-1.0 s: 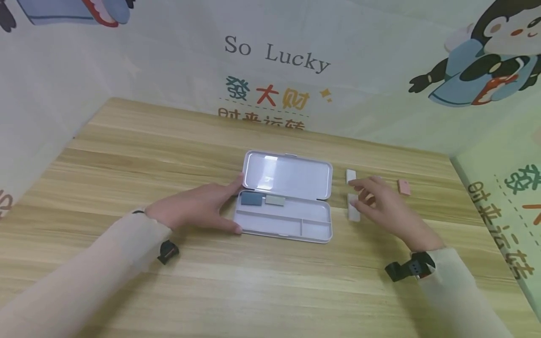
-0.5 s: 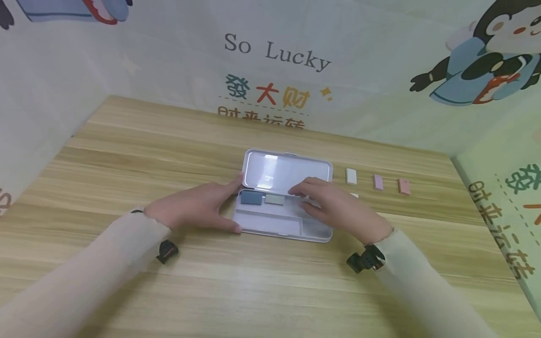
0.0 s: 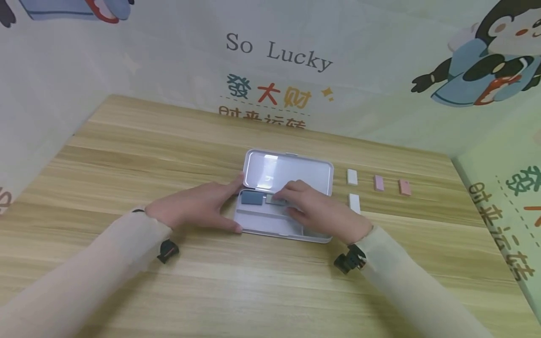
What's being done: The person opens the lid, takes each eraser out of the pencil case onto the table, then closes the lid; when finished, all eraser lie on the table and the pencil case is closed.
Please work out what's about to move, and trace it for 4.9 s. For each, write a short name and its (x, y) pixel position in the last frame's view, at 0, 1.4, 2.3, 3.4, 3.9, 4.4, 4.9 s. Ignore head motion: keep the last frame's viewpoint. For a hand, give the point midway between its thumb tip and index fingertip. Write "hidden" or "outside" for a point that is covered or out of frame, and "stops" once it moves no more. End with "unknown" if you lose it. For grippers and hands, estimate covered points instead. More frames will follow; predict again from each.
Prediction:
pale green eraser: (274, 199) hidden (322, 193) (382, 210) stops
right hand: (273, 203) (267, 200) (315, 192) (368, 208) stops

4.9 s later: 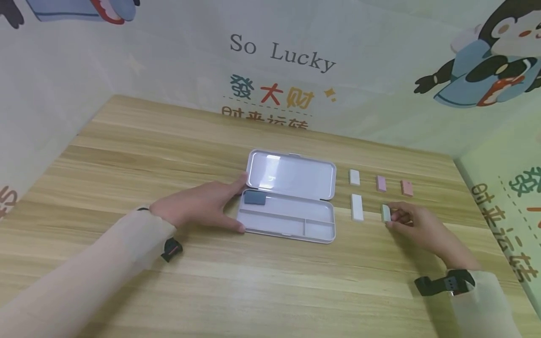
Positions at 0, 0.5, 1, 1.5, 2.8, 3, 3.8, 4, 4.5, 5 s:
dark blue eraser: (254, 197) (254, 197) (254, 197) (254, 197) (256, 199) (256, 199) (267, 196) (277, 196) (316, 199) (356, 204)
right hand: (372, 212) (355, 194) (290, 191) (254, 196) (251, 196) (250, 195) (261, 196) (272, 197) (309, 198) (345, 201)

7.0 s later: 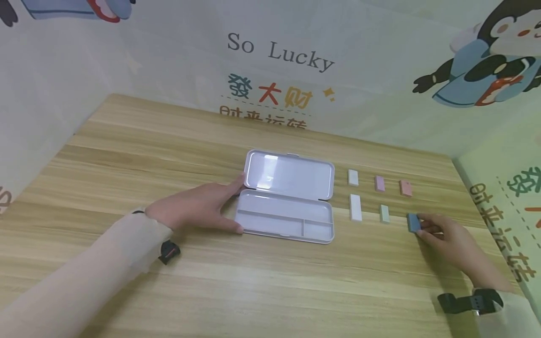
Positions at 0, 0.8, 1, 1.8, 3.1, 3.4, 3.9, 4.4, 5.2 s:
white pencil case with hinged lid: (287, 196) (287, 196) (287, 196) (286, 196) (287, 195) (287, 197) (286, 206) (286, 212) (285, 214)
right hand: (401, 220) (354, 179) (335, 167) (319, 166) (324, 165) (324, 172) (322, 192) (311, 213) (304, 221)

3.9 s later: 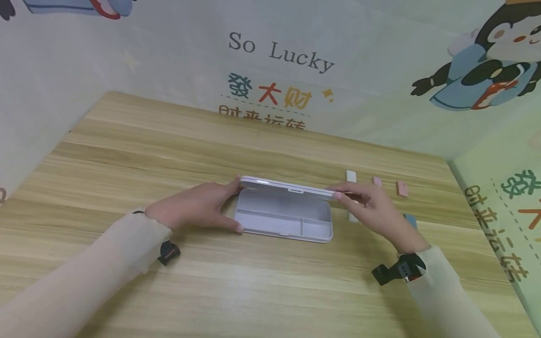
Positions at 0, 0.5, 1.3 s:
right hand: (321, 193) (310, 213) (302, 221)

